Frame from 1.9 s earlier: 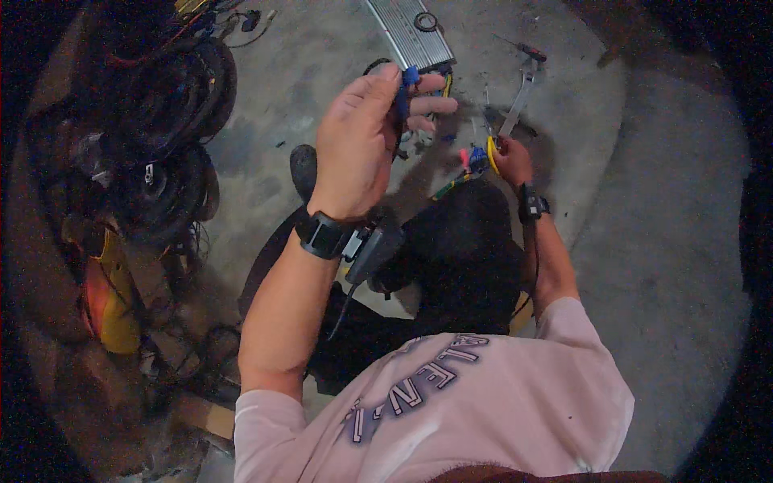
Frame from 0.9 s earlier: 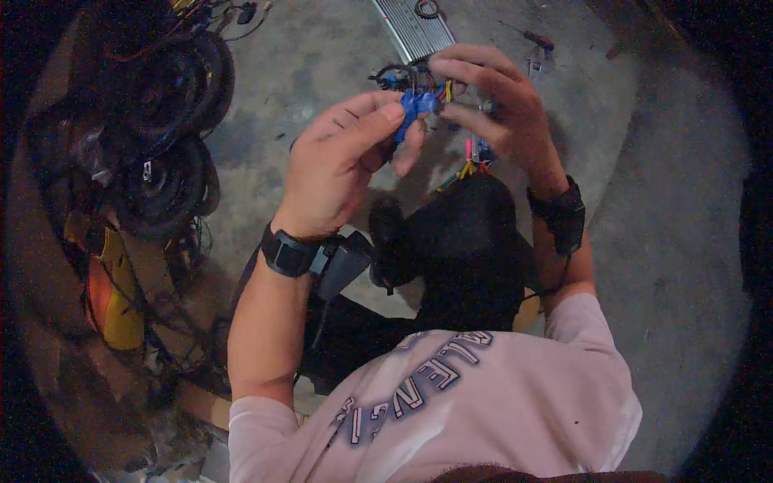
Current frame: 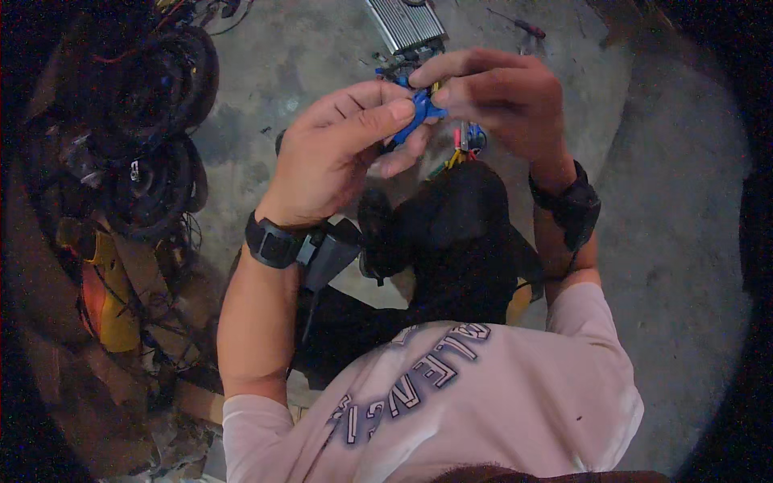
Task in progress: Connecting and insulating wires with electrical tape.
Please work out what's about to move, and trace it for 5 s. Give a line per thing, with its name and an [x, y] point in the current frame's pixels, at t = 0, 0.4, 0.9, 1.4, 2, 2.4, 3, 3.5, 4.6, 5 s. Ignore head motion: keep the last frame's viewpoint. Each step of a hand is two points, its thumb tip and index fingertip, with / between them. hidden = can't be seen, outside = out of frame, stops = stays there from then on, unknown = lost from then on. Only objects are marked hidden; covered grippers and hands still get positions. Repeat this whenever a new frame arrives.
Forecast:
black cable with blue taped splice: [419, 110] [445, 132] [430, 140] [438, 148] [424, 134] [419, 131] [407, 129] [369, 143] [401, 216] [394, 166]
left hand: [401, 98]/[427, 107] [438, 127]/[443, 141] [445, 151]/[436, 153] [443, 161]/[438, 145] [434, 145]/[424, 140] [427, 143]/[415, 135] [413, 139]/[400, 120] [383, 160]/[374, 134] [377, 218]/[376, 228] [366, 168]/[382, 189]
right hand: [451, 111]/[440, 95] [467, 122]/[462, 112] [455, 134]/[452, 130] [456, 142]/[455, 140] [454, 138]/[448, 123] [445, 137]/[439, 125] [431, 134]/[422, 133] [397, 142]/[392, 147] [425, 219]/[407, 205] [423, 154]/[405, 171]

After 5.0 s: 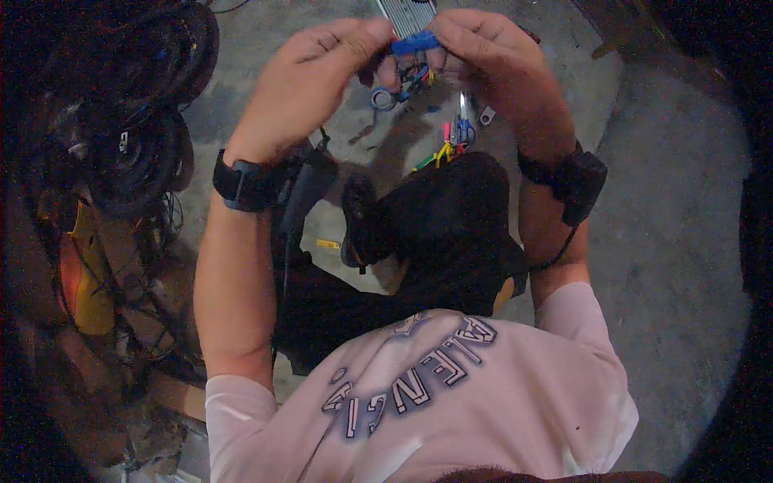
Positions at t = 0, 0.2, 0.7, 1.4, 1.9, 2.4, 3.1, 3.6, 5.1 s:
black cable with blue taped splice: [414, 43] [416, 30] [467, 11] [414, 95] [354, 30] outside outside outside [224, 45]
left hand: [395, 30]/[404, 64] [383, 24]/[399, 33] [300, 1]/outside [431, 55]/[404, 68] [392, 45]/[363, 52] outside/[302, 19] outside outside [234, 1]/[244, 31]
right hand: [438, 34]/[420, 59] [434, 22]/[422, 53] outside/[489, 31] [402, 67]/[397, 63] [412, 38]/[390, 56] outside unknown

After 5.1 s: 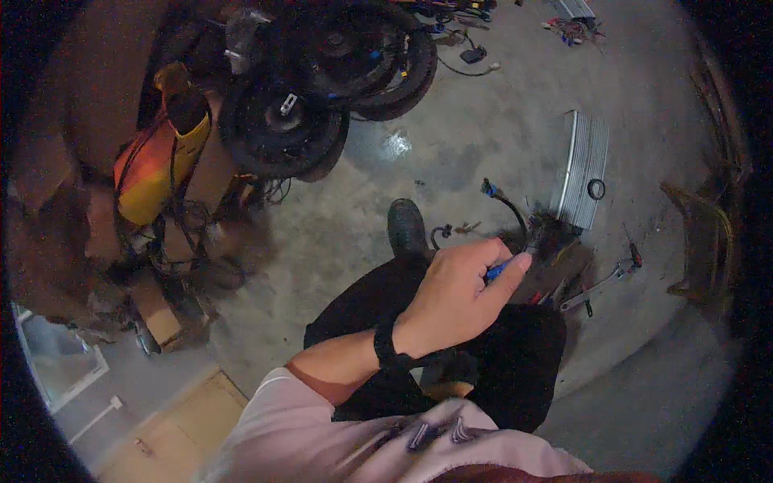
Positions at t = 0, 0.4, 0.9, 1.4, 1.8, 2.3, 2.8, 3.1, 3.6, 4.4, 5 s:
black cable with blue taped splice: [496, 272] [466, 262] [507, 275] [546, 288] [540, 315] [475, 288] [434, 139] [389, 103] [334, 79] [395, 88] [484, 94]
wire harness with exposed colored wires: [376, 56] [376, 56] [376, 56] [376, 56] [376, 56] [376, 56] [376, 56] [376, 56] [389, 58] [414, 63] [502, 59]
left hand: [523, 264]/[507, 269] [491, 263]/[472, 267] [525, 282]/[514, 274] [535, 327]/[530, 309] [512, 344]/[510, 320] [460, 332]/[459, 296] [442, 362]/[432, 331] [434, 375]/[431, 360] [388, 344]/[384, 327] [421, 360]/[409, 346] [437, 346]/[429, 332]
right hand: [525, 381]/[526, 383] [536, 368]/[537, 368] [623, 326]/[631, 311] [549, 294]/[548, 279] [545, 299]/[543, 288] [519, 279]/[510, 259] [466, 144]/[453, 122] [417, 93]/[403, 82] [356, 69]/[341, 65] [414, 87]/[399, 77] [501, 81]/[483, 63]

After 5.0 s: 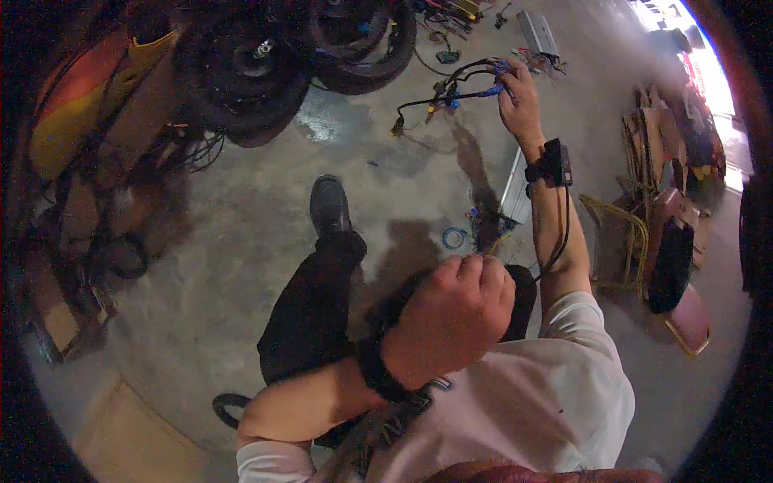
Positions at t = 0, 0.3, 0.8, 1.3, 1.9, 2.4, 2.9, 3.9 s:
black cable with blue taped splice: [488, 92] [505, 134] [507, 259] [484, 253] [516, 255] [525, 250] [539, 265] [548, 273]
wire harness with exposed colored wires: [498, 68] [520, 99] [522, 191] [510, 192] [511, 193] [518, 190] [519, 188] [529, 195]
left hand: [498, 293]/[488, 282] [484, 227]/[473, 214] [472, 196]/[475, 169] [483, 217]/[485, 197] [498, 209]/[494, 194] [507, 214]/[502, 193] [503, 211]/[498, 190] [512, 222]/[508, 202]
right hand: [506, 86]/[498, 68] [524, 123]/[509, 104] [527, 232]/[505, 224] [510, 244]/[484, 241] [527, 246]/[516, 250] [531, 236]/[523, 246] [529, 221]/[548, 194] [539, 232]/[551, 199]

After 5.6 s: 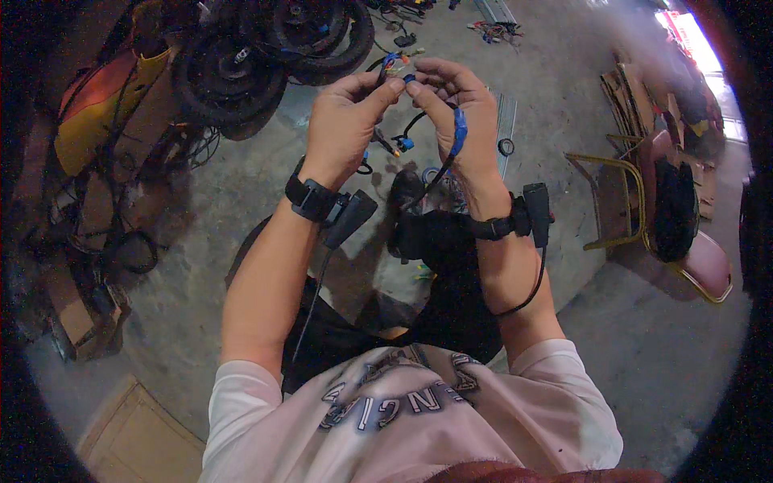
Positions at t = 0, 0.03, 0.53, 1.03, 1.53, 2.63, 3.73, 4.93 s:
black cable with blue taped splice: [459, 130] [458, 131] [466, 122] [467, 117] [470, 113] [473, 106] [489, 121] [501, 124]
wire harness with exposed colored wires: [396, 64] [396, 64] [384, 62] [393, 67] [391, 68] [388, 70] [422, 81] [430, 81]
left hand: [398, 84]/[396, 80] [398, 84]/[396, 81] [404, 81]/[399, 80] [410, 95]/[405, 90] [409, 97]/[403, 92] [403, 96]/[399, 95] [442, 111]/[437, 107] [446, 112]/[442, 112]
right hand: [412, 87]/[419, 65] [411, 87]/[418, 65] [412, 79]/[407, 72] [416, 68]/[401, 68] [417, 67]/[401, 70] [411, 72]/[401, 72] [433, 93]/[427, 85] [448, 96]/[439, 85]

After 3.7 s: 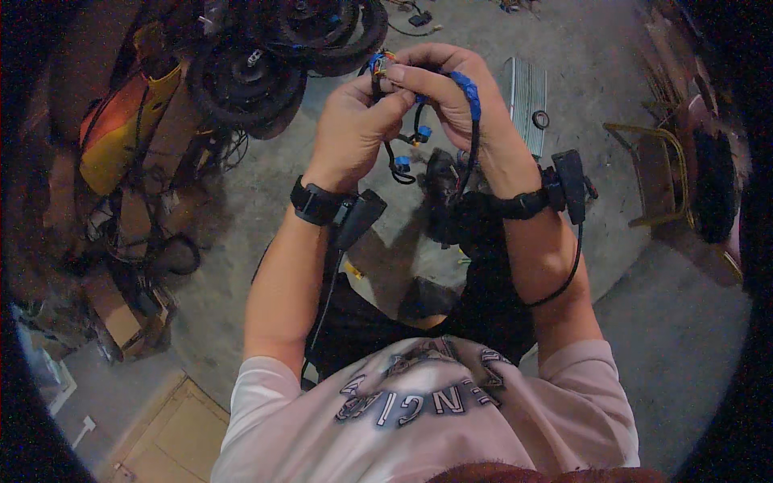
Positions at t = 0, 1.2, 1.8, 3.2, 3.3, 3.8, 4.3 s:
black cable with blue taped splice: [467, 94] [484, 96] [489, 109] [445, 92] [444, 91] [443, 95] [431, 88]
wire harness with exposed colored wires: [382, 63] [393, 61] [402, 66] [401, 57] [400, 57] [400, 60] [394, 55]
left hand: [408, 91]/[406, 88] [415, 91]/[414, 92] [423, 98]/[420, 90] [405, 88]/[393, 75] [404, 87]/[390, 75] [399, 84]/[385, 69] [395, 77]/[381, 62]
right hand: [394, 74]/[391, 66] [412, 73]/[408, 64] [423, 72]/[419, 55] [414, 70]/[412, 42] [412, 67]/[410, 41] [417, 76]/[418, 44] [402, 77]/[405, 45]

